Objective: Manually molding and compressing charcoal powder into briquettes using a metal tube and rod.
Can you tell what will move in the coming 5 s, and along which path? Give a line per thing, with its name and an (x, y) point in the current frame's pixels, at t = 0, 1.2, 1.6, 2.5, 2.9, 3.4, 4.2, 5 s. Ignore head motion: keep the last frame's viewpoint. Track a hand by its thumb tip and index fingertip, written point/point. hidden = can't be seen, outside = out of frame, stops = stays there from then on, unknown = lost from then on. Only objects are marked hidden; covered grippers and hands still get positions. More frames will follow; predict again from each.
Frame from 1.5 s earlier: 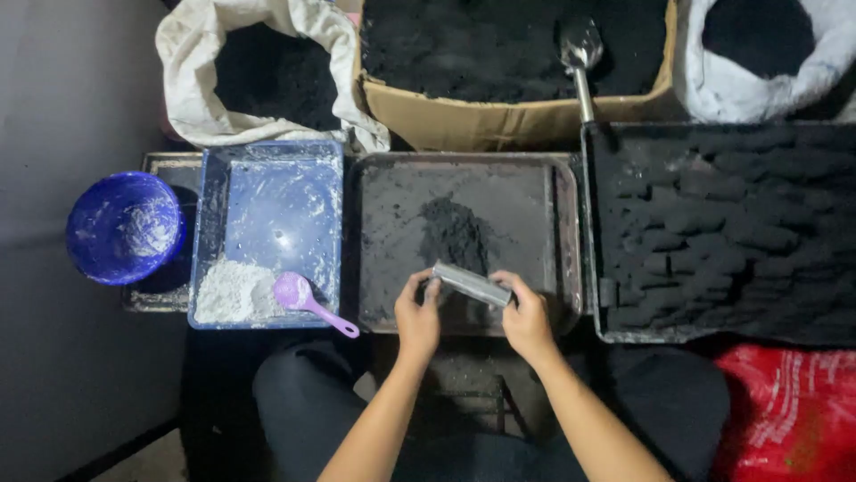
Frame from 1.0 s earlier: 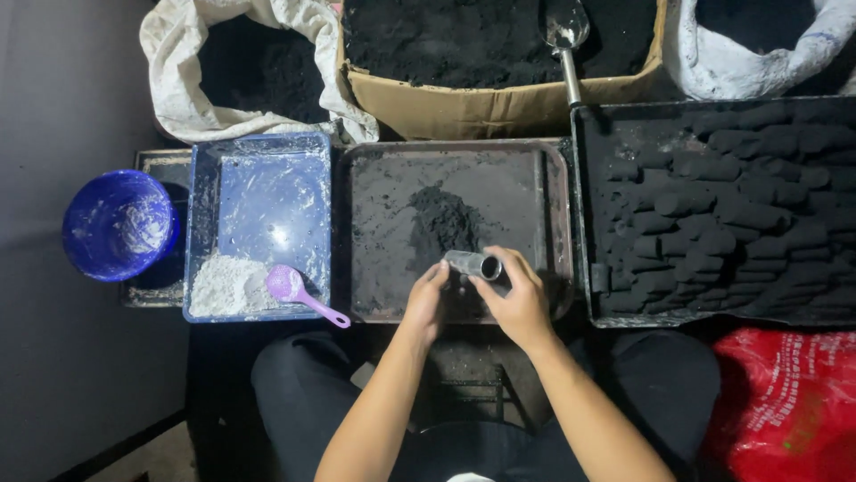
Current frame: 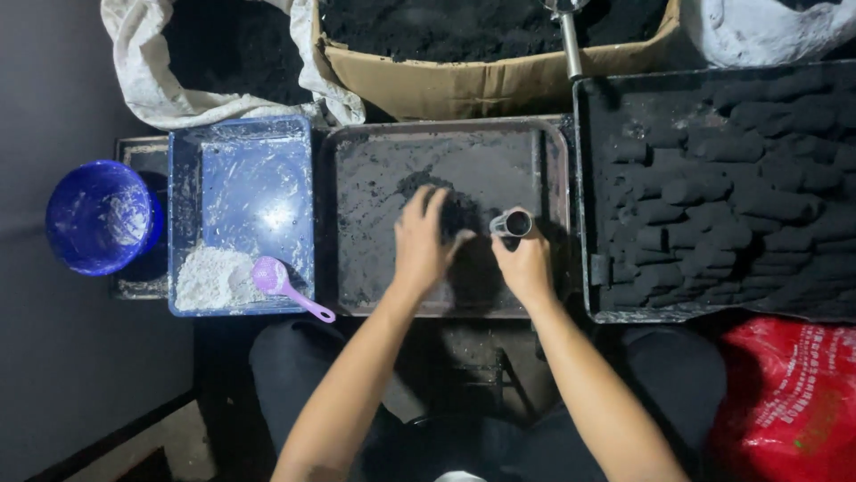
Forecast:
short metal tube mold: (511, 225) (495, 209) (492, 208) (496, 209) stops
left hand: (468, 234)/(445, 190) (440, 207)/(447, 188) (479, 197)/(490, 186) (483, 194)/(493, 191) (487, 194)/(497, 188) (483, 190)/(491, 185) (407, 220)/(416, 215) (485, 206)/(495, 194)
right hand: (494, 235)/(508, 214) (481, 219)/(497, 194) (479, 215)/(493, 191) (481, 216)/(493, 189) (481, 217)/(491, 198) (480, 214)/(493, 202) (477, 216)/(496, 191) (482, 214)/(488, 204)

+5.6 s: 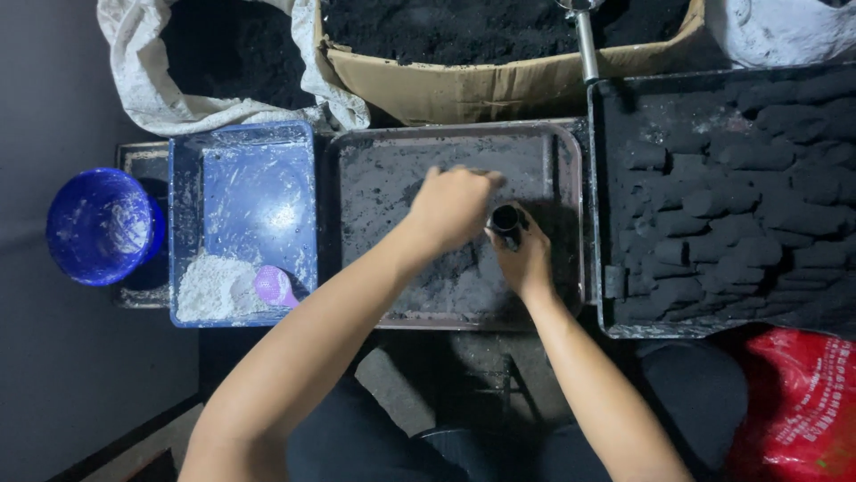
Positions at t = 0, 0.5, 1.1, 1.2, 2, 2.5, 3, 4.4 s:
left hand: (482, 206)/(500, 185) (447, 246)/(460, 223) (458, 208)/(477, 199) (474, 207)/(491, 202) (469, 206)/(482, 178) (426, 252)/(433, 236) (466, 211)/(477, 202) (469, 231)/(479, 183)

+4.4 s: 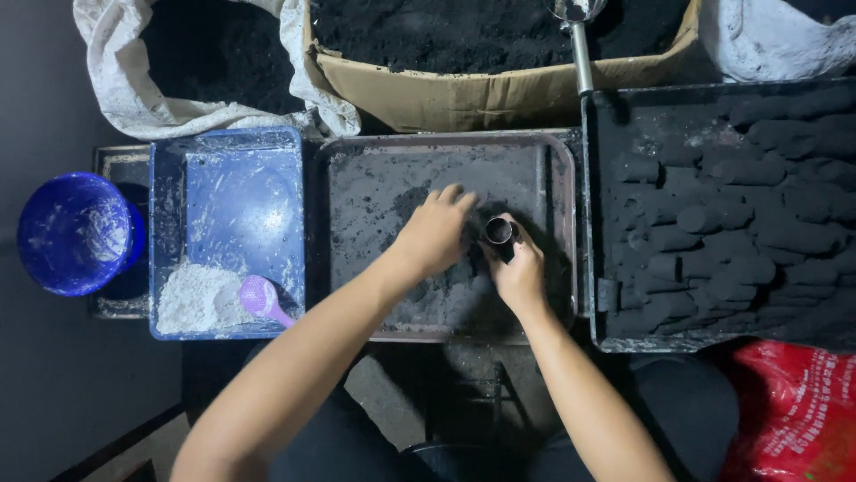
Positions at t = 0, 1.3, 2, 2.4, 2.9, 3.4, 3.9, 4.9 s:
left hand: (462, 247)/(472, 198) (484, 226)/(506, 208) (483, 223)/(507, 206) (476, 276)/(482, 228) (443, 240)/(448, 236) (489, 226)/(502, 214) (485, 228)/(505, 216) (508, 231)/(502, 209)

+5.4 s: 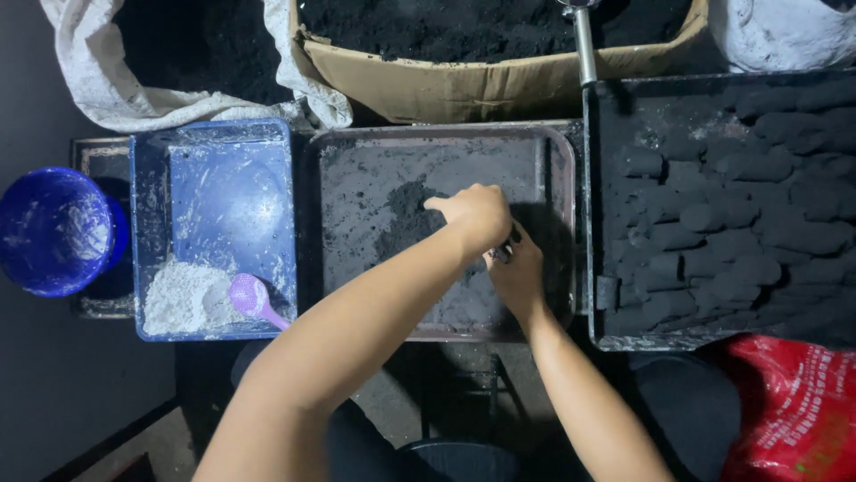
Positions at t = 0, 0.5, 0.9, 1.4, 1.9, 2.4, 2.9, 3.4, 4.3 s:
short metal tube mold: (499, 245) (497, 230) (494, 230) (487, 235) (487, 231) (483, 237) (477, 239) (486, 232) (497, 228)
long dark gray rod: (540, 213) (540, 213) (540, 213) (542, 242) (581, 264) (659, 190) (599, 175) (598, 167) (553, 216)
left hand: (492, 224)/(488, 221) (499, 228)/(495, 210) (501, 251)/(495, 211) (499, 250)/(491, 212) (502, 247)/(494, 212) (490, 253)/(491, 215) (498, 254)/(492, 216) (507, 249)/(505, 221) (510, 237)/(513, 228)
right hand: (486, 246)/(494, 215) (482, 243)/(496, 220) (497, 244)/(494, 234) (528, 261)/(547, 247) (564, 293)/(553, 298) (615, 159)/(593, 240) (539, 147)/(541, 223) (531, 141)/(534, 208) (482, 187)/(487, 253)

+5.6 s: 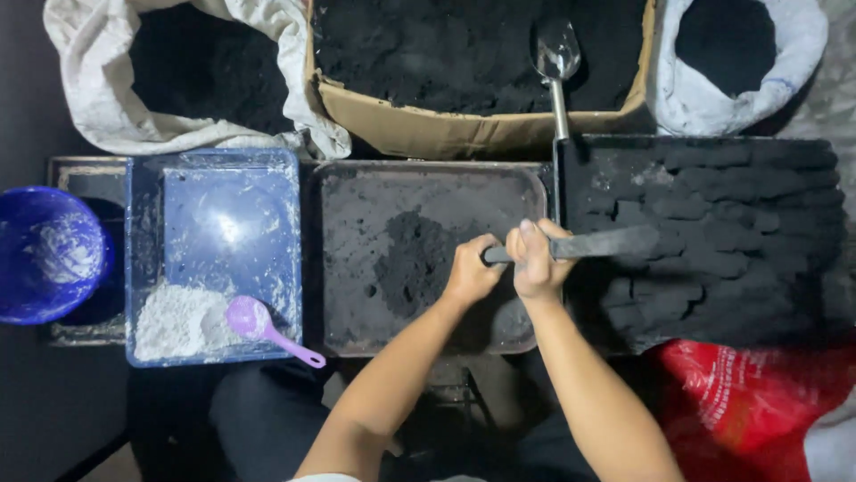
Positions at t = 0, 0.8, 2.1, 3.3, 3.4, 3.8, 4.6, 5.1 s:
long dark gray rod: (570, 248) (576, 317) (576, 252) (562, 267) (538, 272) (592, 263) (571, 243) (595, 280)
right hand: (521, 221)/(532, 257) (540, 269)/(534, 317) (535, 222)/(541, 267) (518, 232)/(511, 272) (504, 234)/(505, 279) (574, 223)/(561, 274) (535, 207)/(523, 251) (567, 236)/(555, 290)

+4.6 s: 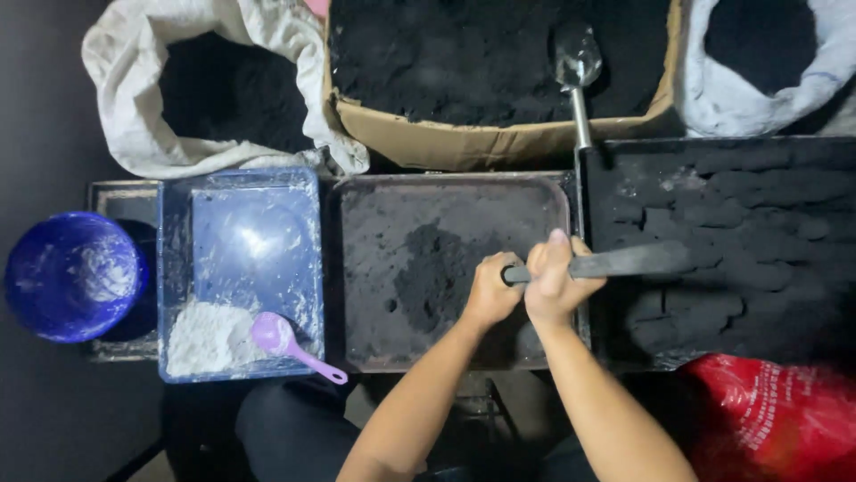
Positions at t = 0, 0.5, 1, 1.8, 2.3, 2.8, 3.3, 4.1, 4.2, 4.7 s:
long dark gray rod: (597, 265) (622, 305) (600, 260) (597, 260) (614, 252) (578, 269) (547, 283) (597, 305) (598, 296) (591, 263)
right hand: (559, 228)/(546, 272) (592, 260)/(579, 314) (563, 227)/(564, 279) (562, 230)/(561, 281) (577, 219)/(585, 275) (527, 239)/(543, 294) (515, 246)/(512, 289) (569, 262)/(553, 310) (569, 255)/(553, 303) (535, 237)/(551, 289)

